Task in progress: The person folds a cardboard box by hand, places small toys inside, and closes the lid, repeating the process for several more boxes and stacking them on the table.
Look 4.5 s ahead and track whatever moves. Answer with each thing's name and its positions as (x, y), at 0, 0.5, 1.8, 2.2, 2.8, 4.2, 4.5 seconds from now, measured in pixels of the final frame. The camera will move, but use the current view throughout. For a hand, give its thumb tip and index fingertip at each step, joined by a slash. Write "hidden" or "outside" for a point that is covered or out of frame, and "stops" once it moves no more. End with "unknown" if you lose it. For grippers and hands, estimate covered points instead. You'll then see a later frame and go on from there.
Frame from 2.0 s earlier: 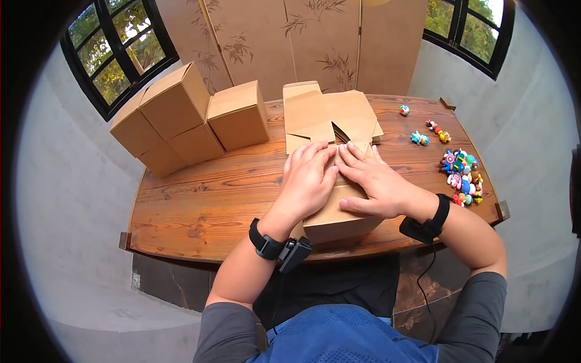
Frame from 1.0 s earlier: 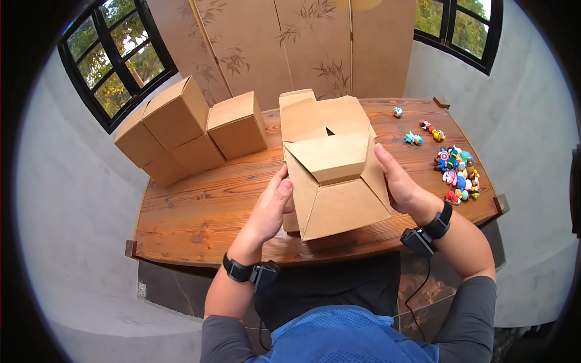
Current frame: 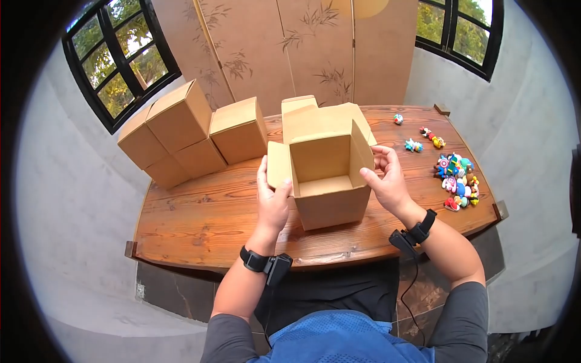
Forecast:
dark blue toy figure: (443, 165) (443, 165) hidden hidden (408, 134) (311, 202) (311, 202)
left hand: (285, 178)/(262, 156) (293, 157)/(288, 152) (289, 156)/(293, 143) (290, 157)/(296, 144) (291, 157)/(294, 144) (290, 159)/(288, 145) (283, 161)/(288, 149)
right hand: (361, 170)/(370, 149) (366, 176)/(375, 146) (442, 170)/(441, 164) (442, 169)/(441, 166) (415, 138)/(416, 131) (361, 128)/(362, 122) (339, 194)/(341, 156)

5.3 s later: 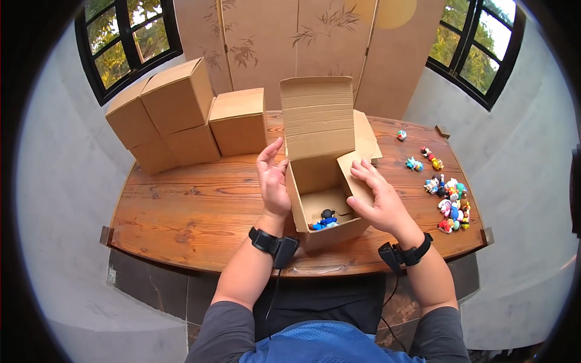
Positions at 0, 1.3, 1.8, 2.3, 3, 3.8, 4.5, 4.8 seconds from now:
brown cardboard box: (327, 191) (331, 193) (329, 194) (329, 197) (351, 182) (232, 80) (228, 86) (228, 86)
brown cardboard box: (364, 136) (364, 136) (364, 136) (364, 136) (364, 136) (364, 136) (364, 136) (375, 122)
left hand: (272, 165)/(276, 145) (295, 161)/(300, 143) (296, 170)/(301, 142) (297, 172)/(299, 145) (311, 175)/(323, 163) (212, 102)/(196, 92) (290, 166)/(274, 155) (299, 175)/(285, 161)
right hand: (349, 202)/(353, 170) (357, 203)/(341, 174) (344, 213)/(325, 186) (341, 218)/(330, 180) (350, 220)/(355, 203) (237, 100)/(254, 75) (387, 155)/(397, 148) (375, 159)/(380, 151)

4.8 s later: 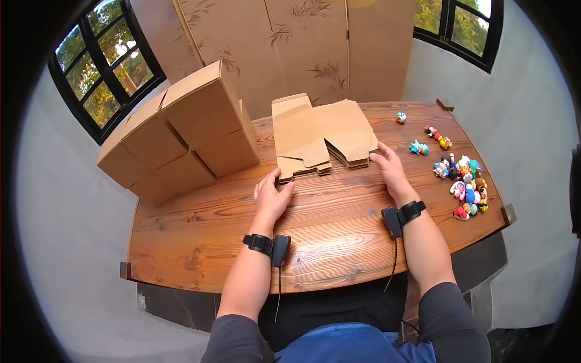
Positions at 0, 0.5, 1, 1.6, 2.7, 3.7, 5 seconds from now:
brown cardboard box: (322, 134) (319, 132) (309, 138) (302, 144) (305, 145) (301, 144) (317, 208)
left hand: (293, 184)/(277, 171) (284, 178)/(279, 174) (303, 193)/(293, 172) (281, 176)/(272, 161) (273, 175)/(272, 168) (275, 176)/(272, 167) (276, 204)/(269, 196)
right hand: (371, 153)/(377, 141) (372, 154)/(374, 142) (371, 156)/(372, 144) (360, 172)/(351, 153) (347, 177)/(345, 175) (348, 172)/(347, 169) (359, 190)/(368, 195)

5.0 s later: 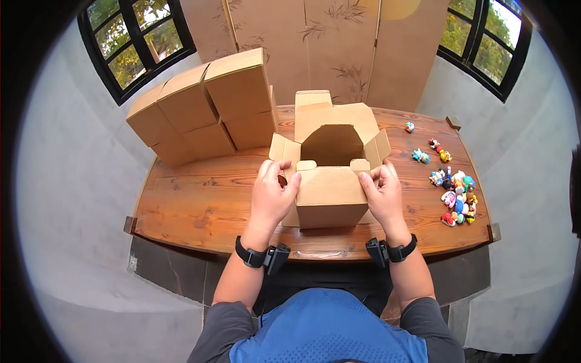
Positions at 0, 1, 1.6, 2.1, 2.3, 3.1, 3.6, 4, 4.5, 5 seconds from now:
left hand: (296, 174)/(291, 167) (298, 180)/(263, 142) (300, 185)/(291, 158) (304, 187)/(297, 154) (307, 193)/(295, 159) (316, 184)/(301, 145) unknown
right hand: (362, 176)/(369, 181) (363, 181)/(362, 158) (365, 182)/(352, 162) (351, 175)/(344, 140) (352, 176)/(355, 134) (358, 168)/(350, 135) (353, 154)/(336, 124) (359, 151)/(341, 125) (361, 152)/(339, 124) (351, 163)/(336, 123)

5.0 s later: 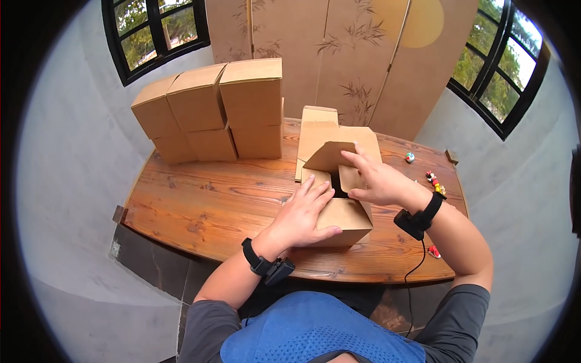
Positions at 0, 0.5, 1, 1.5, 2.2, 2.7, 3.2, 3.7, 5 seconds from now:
right hand: (355, 194)/(346, 153) (354, 186)/(356, 162) (359, 191)/(357, 167) (349, 186)/(355, 177) (349, 199)/(348, 184) (349, 198)/(345, 181) (348, 200)/(335, 175) (345, 200)/(335, 172) (342, 204)/(343, 170)

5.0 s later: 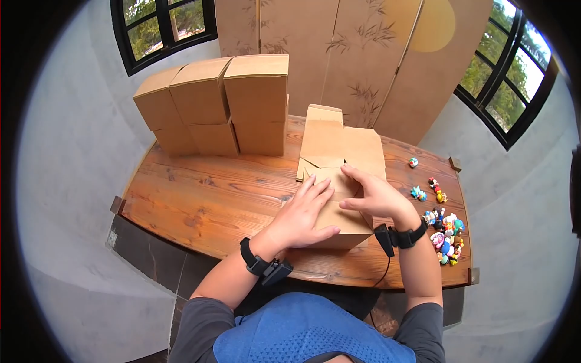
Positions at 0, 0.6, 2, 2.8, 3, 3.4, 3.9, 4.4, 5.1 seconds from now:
brown cardboard box: (336, 208) (334, 207) (338, 212) (322, 203) (320, 203) (313, 201) (318, 202) (321, 202) (318, 210)
light blue toy figure: (418, 193) (418, 193) (418, 193) (418, 193) (418, 193) (418, 193) (417, 192) (406, 205) (345, 196)
left hand: (335, 231)/(330, 189) (338, 228)/(334, 186) (306, 214)/(290, 184) (277, 178)/(286, 178) (291, 187)/(300, 189) (300, 189)/(310, 192) (306, 188)/(317, 192) (308, 188)/(320, 192) (299, 178)/(312, 179)
right hand: (343, 207)/(346, 172) (344, 225)/(359, 182) (373, 213)/(379, 202) (365, 216)/(365, 201) (366, 219)/(367, 205) (422, 211)/(434, 202) (419, 203)/(424, 190) (409, 217)/(412, 206) (356, 208)/(347, 189)

